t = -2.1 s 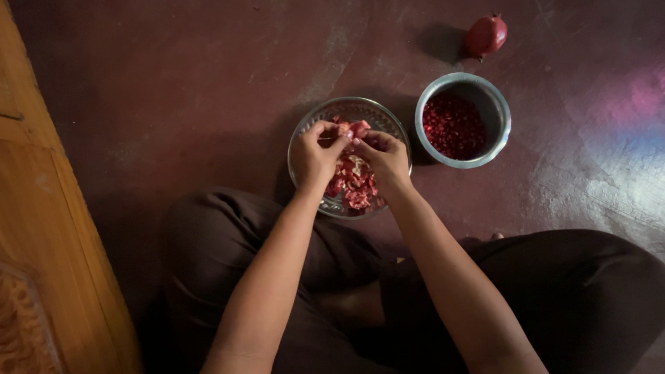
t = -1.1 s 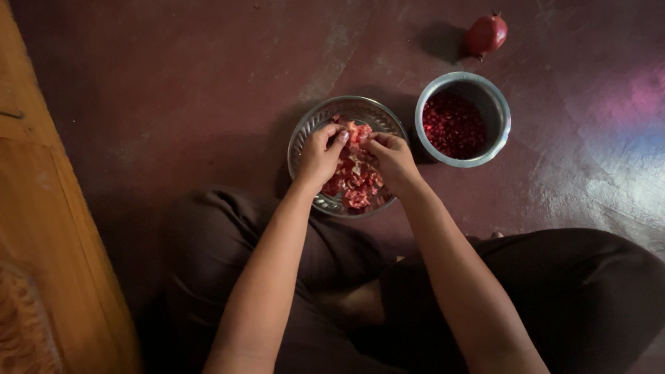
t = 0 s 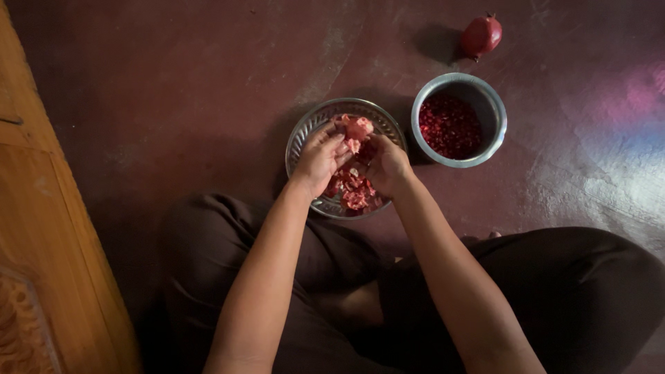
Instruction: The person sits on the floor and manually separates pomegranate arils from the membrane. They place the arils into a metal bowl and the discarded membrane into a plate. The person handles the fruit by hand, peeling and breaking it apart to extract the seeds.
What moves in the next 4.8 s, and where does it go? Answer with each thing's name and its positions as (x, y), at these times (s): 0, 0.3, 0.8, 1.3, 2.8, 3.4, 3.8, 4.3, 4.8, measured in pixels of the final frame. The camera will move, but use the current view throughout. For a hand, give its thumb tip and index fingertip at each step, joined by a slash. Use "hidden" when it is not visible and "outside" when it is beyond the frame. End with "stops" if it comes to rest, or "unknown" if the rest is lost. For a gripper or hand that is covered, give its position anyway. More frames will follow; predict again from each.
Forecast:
pomegranate piece with rind: (356, 131) (337, 117) (339, 117) (336, 123) (356, 129) (372, 132) (312, 139) (317, 150) (319, 150)
pile of pomegranate peel and membrane scraps: (353, 186) (353, 186) (353, 186) (353, 186) (353, 186) (353, 186) (353, 186) (341, 170) (334, 159)
left hand: (342, 136)/(348, 128) (322, 120)/(331, 113) (324, 122)/(331, 115) (330, 127)/(346, 116) (340, 125)/(348, 125) (345, 124)/(357, 132) (320, 142)/(322, 134) (307, 155)/(324, 145) (308, 154)/(315, 140)
right hand: (376, 136)/(357, 133) (374, 135)/(353, 139) (467, 107)/(450, 103) (463, 102)/(459, 92) (412, 112)/(416, 102) (383, 128)/(380, 121) (387, 135)/(379, 123) (372, 178)/(360, 154) (367, 145)/(356, 121)

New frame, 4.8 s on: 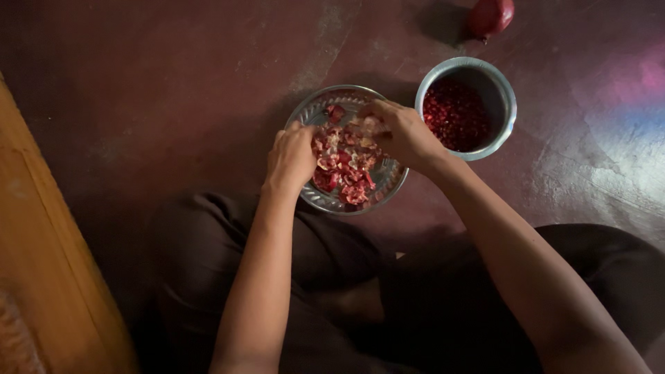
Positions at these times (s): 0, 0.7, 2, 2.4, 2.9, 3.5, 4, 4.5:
pile of pomegranate peel and membrane scraps: (347, 161) (345, 168) (348, 174) (348, 169) (345, 167) (347, 176) (357, 167) (357, 167)
left hand: (309, 148)/(315, 133) (317, 142)/(319, 129) (329, 167)/(334, 131) (322, 150)/(327, 129) (323, 135)/(329, 127) (323, 136)/(325, 125) (319, 132)/(318, 119) (351, 131)/(344, 123)
right hand: (372, 140)/(362, 115) (369, 168)/(355, 163) (353, 180)/(338, 140) (361, 154)/(356, 143) (375, 153)/(365, 140) (346, 153)/(338, 142) (352, 141)/(356, 137) (363, 114)/(359, 102)

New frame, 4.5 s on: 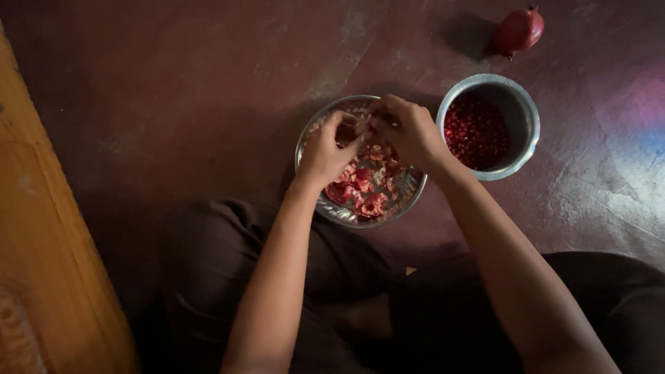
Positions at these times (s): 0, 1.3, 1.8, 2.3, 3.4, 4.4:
left hand: (363, 138)/(357, 130) (360, 146)/(349, 134) (368, 137)/(355, 134) (367, 138)/(362, 131) (369, 139)/(364, 131) (373, 147)/(370, 142)
right hand: (377, 123)/(374, 111) (454, 131)/(451, 117) (509, 110)/(504, 97) (497, 116)/(483, 108) (500, 99)/(497, 91) (392, 144)/(385, 138)

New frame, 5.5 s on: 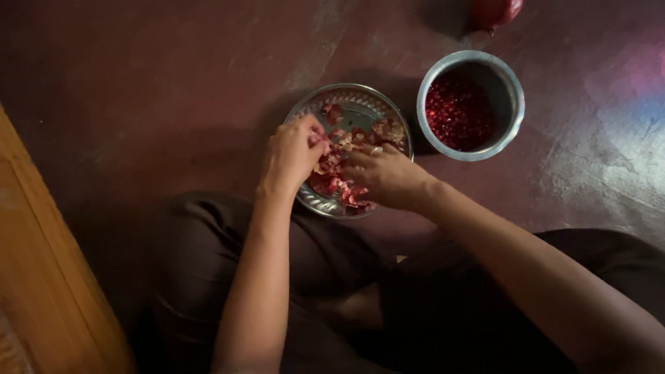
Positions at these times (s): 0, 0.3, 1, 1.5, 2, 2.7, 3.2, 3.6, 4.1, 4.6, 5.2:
pile of pomegranate peel and membrane scraps: (341, 168) (340, 165) (338, 163) (348, 142) (350, 152) (350, 152) (352, 152) (353, 152) (353, 160) (358, 156) (358, 156)
left hand: (324, 144)/(319, 135) (311, 154)/(306, 135) (310, 136)/(311, 123) (301, 151)/(309, 130) (312, 157)/(316, 153) (333, 171)/(322, 163) (337, 142)/(320, 143) (326, 127)/(319, 119) (340, 131)/(332, 132) (345, 119)/(333, 135) (346, 123)/(341, 140)
right hand: (358, 200)/(340, 173) (371, 197)/(351, 170) (356, 173)/(335, 158) (358, 187)/(333, 166) (361, 151)/(352, 141) (364, 147)/(356, 139) (373, 166)/(359, 163) (383, 167)/(361, 160) (373, 160)/(362, 154) (368, 146)/(363, 130) (351, 135)/(351, 115)

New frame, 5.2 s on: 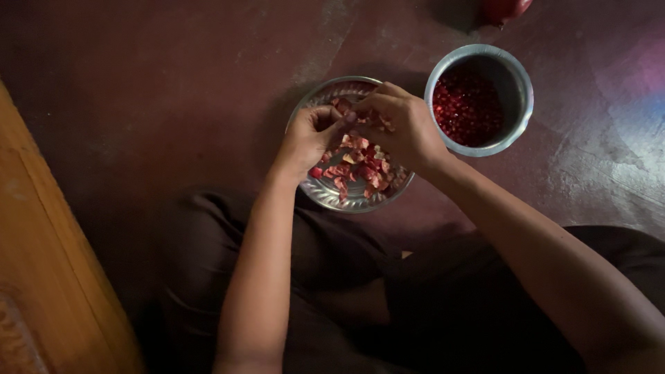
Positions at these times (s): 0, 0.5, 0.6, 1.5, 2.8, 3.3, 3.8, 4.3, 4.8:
left hand: (351, 117)/(345, 135) (332, 120)/(325, 126) (333, 125)/(331, 125) (344, 132)/(344, 116) (343, 133)/(343, 116) (345, 129)/(344, 120) stops
right hand: (355, 130)/(356, 109) (441, 85)/(438, 77) (468, 82)/(463, 79) (471, 135)/(463, 85) (483, 89)/(467, 77) (483, 116)/(468, 108) (464, 117)/(456, 111) (471, 115)/(465, 109) (464, 119)/(459, 112)

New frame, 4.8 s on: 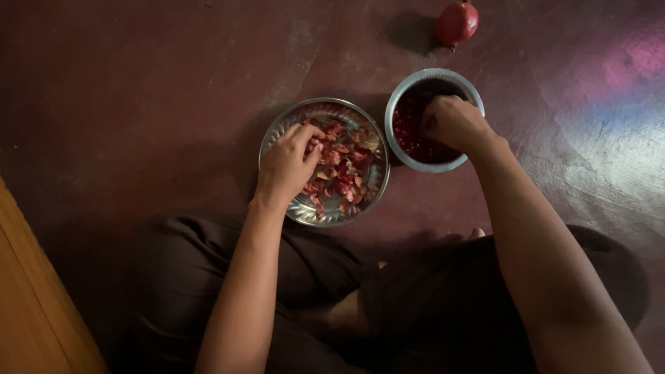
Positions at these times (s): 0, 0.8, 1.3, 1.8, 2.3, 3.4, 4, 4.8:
left hand: (320, 146)/(317, 135) (320, 147)/(320, 139) (362, 155)/(355, 132) (355, 150)/(351, 140) (312, 157)/(321, 136) (324, 149)/(323, 132) (323, 151)/(321, 138) (322, 152)/(319, 140)
right hand: (430, 130)/(425, 124) (440, 114)/(435, 110) (380, 133)/(379, 131) (360, 145)/(356, 141) (443, 103)/(436, 94) (433, 121)/(418, 99) (414, 157)/(395, 120) (444, 120)/(435, 103)

